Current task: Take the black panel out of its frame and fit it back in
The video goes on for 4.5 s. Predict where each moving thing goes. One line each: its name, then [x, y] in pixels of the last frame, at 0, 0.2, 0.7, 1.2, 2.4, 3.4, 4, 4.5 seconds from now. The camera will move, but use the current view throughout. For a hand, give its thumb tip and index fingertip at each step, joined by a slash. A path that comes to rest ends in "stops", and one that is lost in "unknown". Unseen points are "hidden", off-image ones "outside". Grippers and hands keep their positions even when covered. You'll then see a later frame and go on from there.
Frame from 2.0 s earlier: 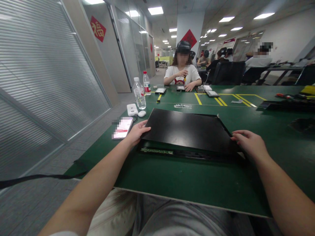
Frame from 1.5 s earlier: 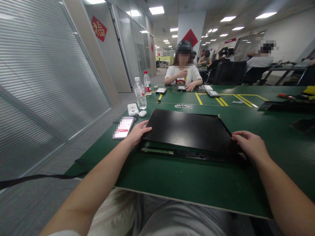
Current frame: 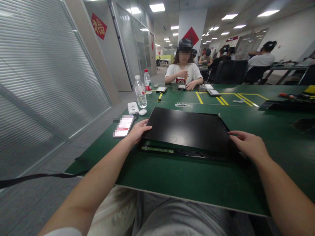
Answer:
left hand: [153, 129]/[154, 119] [153, 128]/[154, 120] [153, 129]/[154, 119] [153, 127]/[153, 119] [152, 126]/[153, 119] [152, 127]/[154, 119] [152, 126]/[152, 121] [153, 129]/[151, 126]
right hand: [229, 136]/[228, 136] [229, 136]/[227, 135] [230, 135]/[229, 135] [231, 136]/[229, 137] [231, 139]/[229, 140] [235, 145]/[228, 140] stops

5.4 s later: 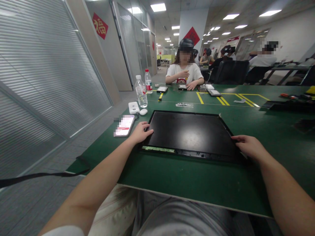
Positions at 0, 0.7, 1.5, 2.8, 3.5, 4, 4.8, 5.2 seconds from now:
left hand: [154, 131]/[151, 128] [154, 131]/[151, 128] [153, 131]/[151, 127] [155, 145]/[157, 131] [154, 147]/[159, 132] [154, 146]/[158, 134] [147, 129]/[151, 127] [147, 130]/[152, 128]

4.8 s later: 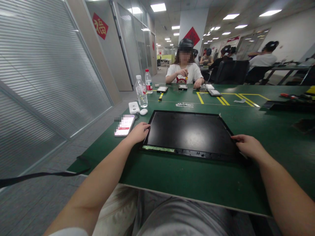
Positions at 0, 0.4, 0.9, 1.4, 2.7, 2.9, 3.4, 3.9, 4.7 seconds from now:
flat black display panel: [188, 131] [189, 131] [189, 131] [189, 131] [189, 128] [189, 128] [189, 128] [189, 128] [189, 123]
left hand: [148, 129]/[151, 127] [148, 130]/[152, 128] [148, 130]/[152, 127] [147, 130]/[149, 128] [155, 126]/[150, 120] [155, 128]/[153, 121] [155, 127]/[154, 119] [156, 127]/[155, 119] [155, 124]/[155, 115]
right hand: [237, 145]/[230, 139] [237, 145]/[230, 139] [237, 146]/[230, 139] [237, 146]/[230, 140] [238, 145]/[230, 140] [238, 146]/[230, 140] [238, 146]/[230, 140] [237, 146]/[230, 140] [230, 137]/[231, 135]

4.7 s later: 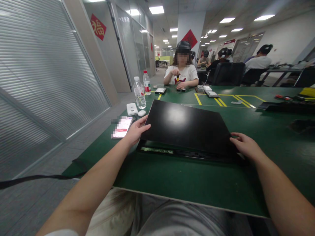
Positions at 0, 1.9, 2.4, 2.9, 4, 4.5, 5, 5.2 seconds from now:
flat black display panel: [187, 125] hidden hidden [259, 126] [261, 127] [254, 124] [247, 121] [234, 118]

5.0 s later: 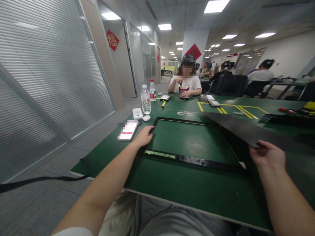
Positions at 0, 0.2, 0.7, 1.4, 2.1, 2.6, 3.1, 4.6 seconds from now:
flat black display panel: [249, 130] [235, 127] [210, 126] [192, 128] [197, 123] [194, 129] [194, 131] [193, 132]
left hand: [151, 134]/[155, 128] [152, 134]/[156, 128] [153, 122]/[155, 122] [149, 123]/[152, 118] [157, 127]/[156, 122] [160, 132]/[156, 123] [161, 135]/[156, 125] [160, 137]/[155, 126]
right hand: [256, 144]/[263, 137] [254, 141]/[259, 132] [256, 141]/[254, 133] [234, 145]/[232, 137] [230, 142]/[232, 132] [228, 145]/[229, 137] stops

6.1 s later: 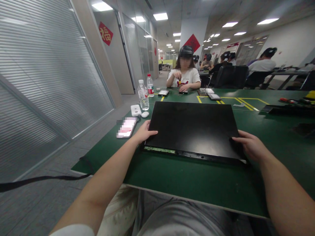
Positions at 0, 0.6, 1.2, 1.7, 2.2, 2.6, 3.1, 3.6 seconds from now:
flat black display panel: [193, 128] [191, 127] [188, 127] [186, 127] [187, 130] stops
left hand: [158, 133]/[154, 122] [158, 133]/[154, 122] [155, 129]/[154, 120] [152, 128]/[152, 120] [155, 129]/[154, 122] [156, 128]/[155, 124] [157, 131]/[155, 123] [160, 131]/[156, 124]
right hand: [230, 139]/[229, 132] [233, 137]/[236, 128] [233, 135]/[236, 129] [232, 135]/[234, 131] [234, 136]/[235, 133] stops

